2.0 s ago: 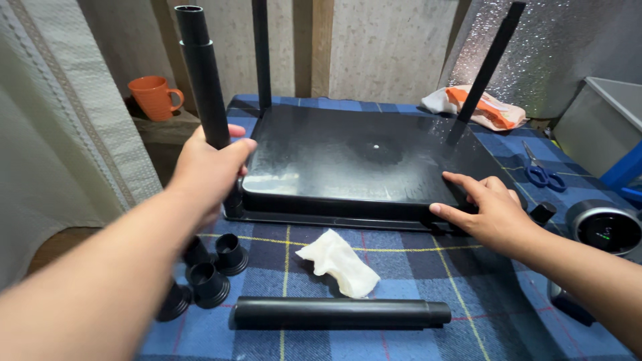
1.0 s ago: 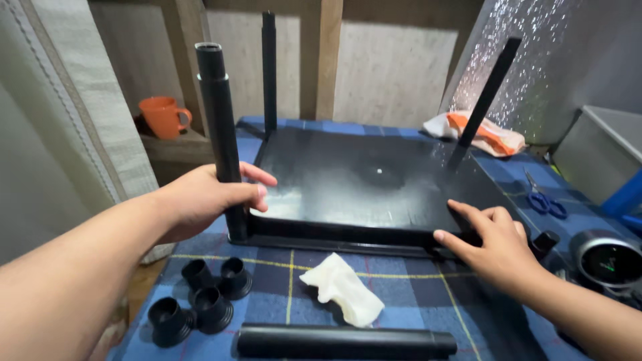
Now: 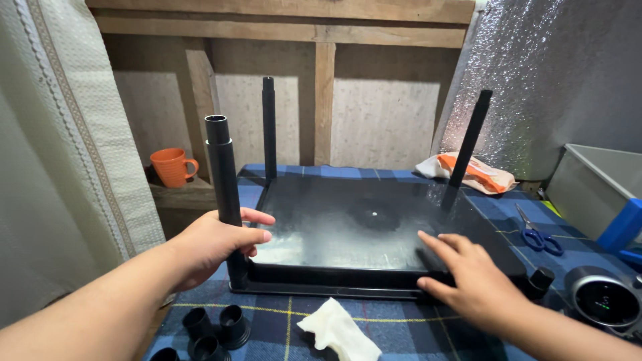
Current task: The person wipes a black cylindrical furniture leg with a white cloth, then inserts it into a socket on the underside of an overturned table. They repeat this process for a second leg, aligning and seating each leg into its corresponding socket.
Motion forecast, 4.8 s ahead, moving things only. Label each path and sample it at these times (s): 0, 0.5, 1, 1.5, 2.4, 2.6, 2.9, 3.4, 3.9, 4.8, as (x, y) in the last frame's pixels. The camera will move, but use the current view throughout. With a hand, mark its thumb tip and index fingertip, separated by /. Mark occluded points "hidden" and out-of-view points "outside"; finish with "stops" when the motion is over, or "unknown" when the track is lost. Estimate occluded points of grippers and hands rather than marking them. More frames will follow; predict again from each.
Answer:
left hand: (268, 238)/(274, 225) (268, 213)/(258, 232) (256, 212)/(253, 232) (272, 244)/(278, 239) (254, 204)/(251, 230) (266, 213)/(266, 222) (274, 218)/(283, 192) (244, 204)/(241, 195) (260, 221)/(271, 216) (266, 237)/(270, 232)
right hand: (422, 284)/(421, 230) (414, 287)/(423, 243) (414, 288)/(425, 244) (425, 277)/(428, 249) (422, 278)/(426, 248) (424, 278)/(426, 247) (425, 279)/(427, 247) (422, 276)/(422, 242) stops

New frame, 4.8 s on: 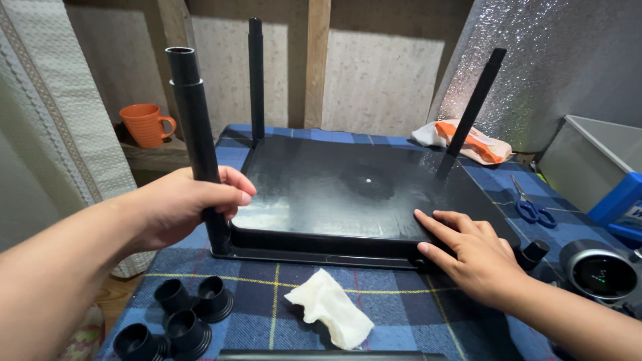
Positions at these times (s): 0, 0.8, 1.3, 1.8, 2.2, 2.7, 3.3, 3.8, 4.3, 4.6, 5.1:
black plastic foot cap: (174, 298) (174, 298) (174, 298) (174, 298) (174, 298) (164, 304) (153, 312) (146, 319) (146, 319) (146, 319) hidden
left hand: (248, 201)/(253, 195) (251, 198)/(255, 190) (239, 195)/(249, 190) (250, 199)/(255, 191) (241, 195)/(249, 195) (236, 197)/(243, 189) (232, 223)/(235, 206) (235, 221)/(236, 206) (154, 269)/(170, 260) (173, 291)/(178, 273) (206, 291)/(196, 270)
right hand: (423, 249)/(418, 213) (421, 253)/(418, 214) (421, 253)/(420, 214) (419, 260)/(420, 215) (422, 266)/(419, 210) (432, 279)/(419, 215) (423, 260)/(420, 216) (427, 266)/(421, 218) stops

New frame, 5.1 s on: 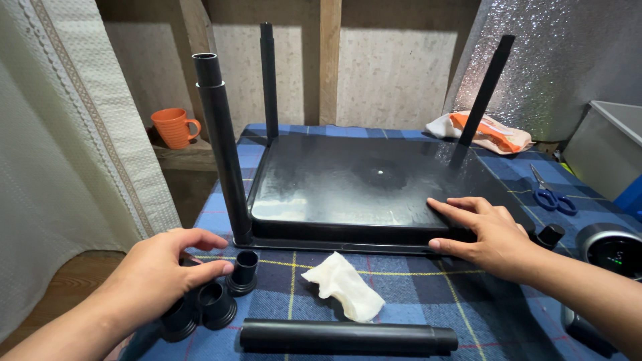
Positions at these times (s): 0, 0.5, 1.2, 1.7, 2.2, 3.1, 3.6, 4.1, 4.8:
black plastic foot cap: (244, 273) (239, 277) (248, 280) (276, 278) (256, 285) (280, 250) (310, 277) (310, 279) (312, 286)
black plastic foot cap: (216, 305) (216, 305) (226, 321) (232, 324) (238, 328) (264, 304) (278, 304) (290, 304) (292, 311)
left hand: (229, 268)/(220, 252) (225, 261)/(226, 248) (261, 279)/(248, 260) (290, 279)/(279, 256) (268, 279)/(246, 267) (298, 250)/(278, 238) (323, 289)/(312, 266) (320, 286)/(306, 262) (314, 264)/(300, 255)

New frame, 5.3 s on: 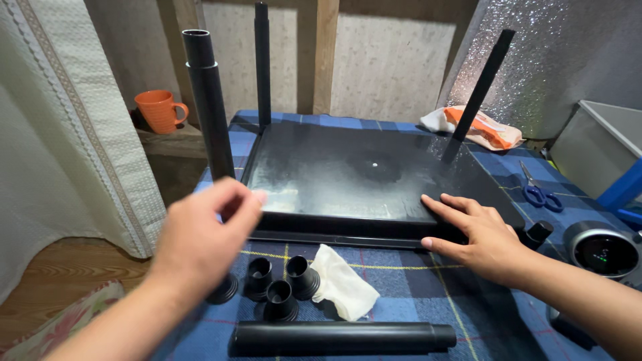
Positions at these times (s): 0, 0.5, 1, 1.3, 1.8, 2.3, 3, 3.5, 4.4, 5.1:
black tubular table leg: (216, 134) (216, 134) (216, 135) (217, 133) (216, 134) (215, 135) (213, 135) (203, 125) (208, 140) (202, 129)
left hand: (264, 194)/(250, 206) (224, 190)/(201, 195) (235, 209)/(241, 194) (240, 206)/(236, 196) (246, 216)/(236, 197) (244, 211)/(235, 201) (242, 205)/(229, 195) (234, 177)/(234, 179) (228, 167)/(230, 166) (238, 192)/(237, 185)
right hand: (427, 246)/(423, 197) (429, 239)/(422, 197) (433, 231)/(424, 201) (433, 231)/(423, 199) (429, 230)/(424, 201) (428, 242)/(430, 201) (434, 250)/(429, 199) (432, 250)/(425, 209) (433, 261)/(424, 209) (431, 267)/(422, 207)

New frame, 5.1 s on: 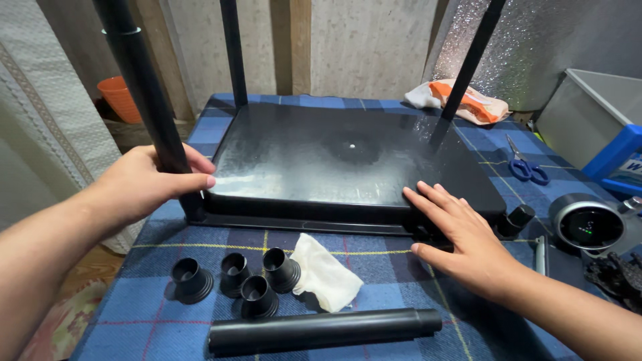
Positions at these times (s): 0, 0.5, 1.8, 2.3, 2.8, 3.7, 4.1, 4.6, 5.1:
left hand: (209, 181)/(209, 173) (204, 176)/(186, 177) (210, 185)/(202, 181) (203, 171)/(191, 161) (198, 192)/(201, 172) (205, 174)/(219, 156) (211, 175)/(218, 168) (201, 157)/(202, 147) (211, 133)/(222, 134)

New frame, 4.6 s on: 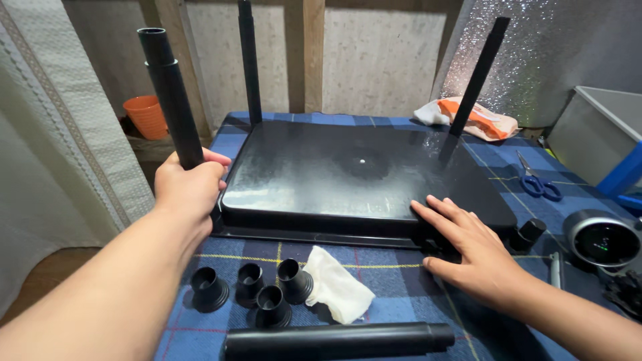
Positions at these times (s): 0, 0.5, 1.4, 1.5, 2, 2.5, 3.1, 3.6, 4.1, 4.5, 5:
left hand: (221, 171)/(222, 162) (232, 149)/(240, 150) (222, 150)/(224, 141) (228, 157)/(231, 150) (234, 175)/(240, 169) (226, 164)/(226, 168) (234, 156)/(227, 169) (231, 185)/(238, 181) (209, 170)/(207, 171) (239, 181)/(241, 174) (225, 171)/(234, 173)
right hand: (427, 265)/(412, 201) (430, 268)/(412, 202) (421, 245)/(414, 203) (426, 236)/(417, 205) (424, 242)/(417, 206) (419, 254)/(413, 202) (427, 239)/(417, 206) (425, 274)/(414, 205) stops

